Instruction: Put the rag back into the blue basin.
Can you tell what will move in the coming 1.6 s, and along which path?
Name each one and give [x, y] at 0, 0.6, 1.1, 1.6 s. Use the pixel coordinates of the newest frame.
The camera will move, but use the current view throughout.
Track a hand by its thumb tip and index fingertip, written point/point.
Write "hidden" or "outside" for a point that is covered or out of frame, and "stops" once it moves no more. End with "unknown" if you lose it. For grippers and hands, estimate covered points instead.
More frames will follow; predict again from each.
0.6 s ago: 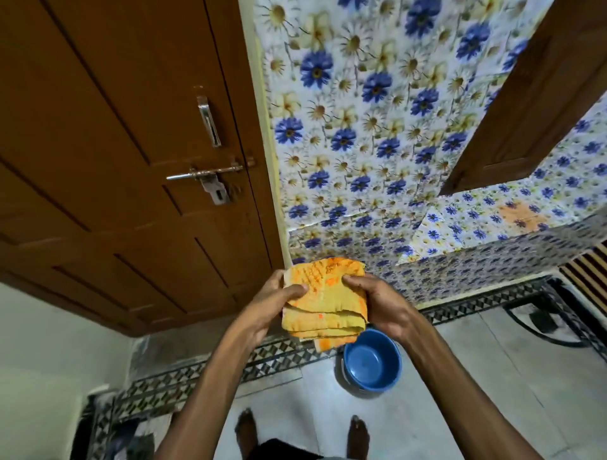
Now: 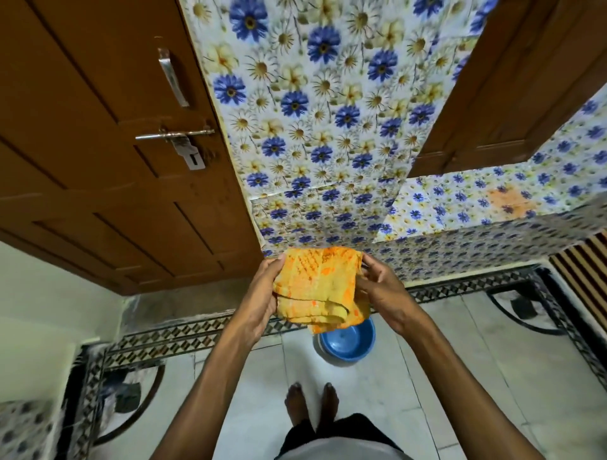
yellow-orange rag: [321, 287] [414, 279] [382, 315] [348, 336]
left hand: [285, 257]/[294, 261] [410, 299]/[392, 258] [374, 305]/[355, 300] [327, 334]/[319, 333]
right hand: [344, 277]/[339, 255] [424, 266]/[421, 251] [389, 297]/[376, 307] [353, 339]/[349, 331]

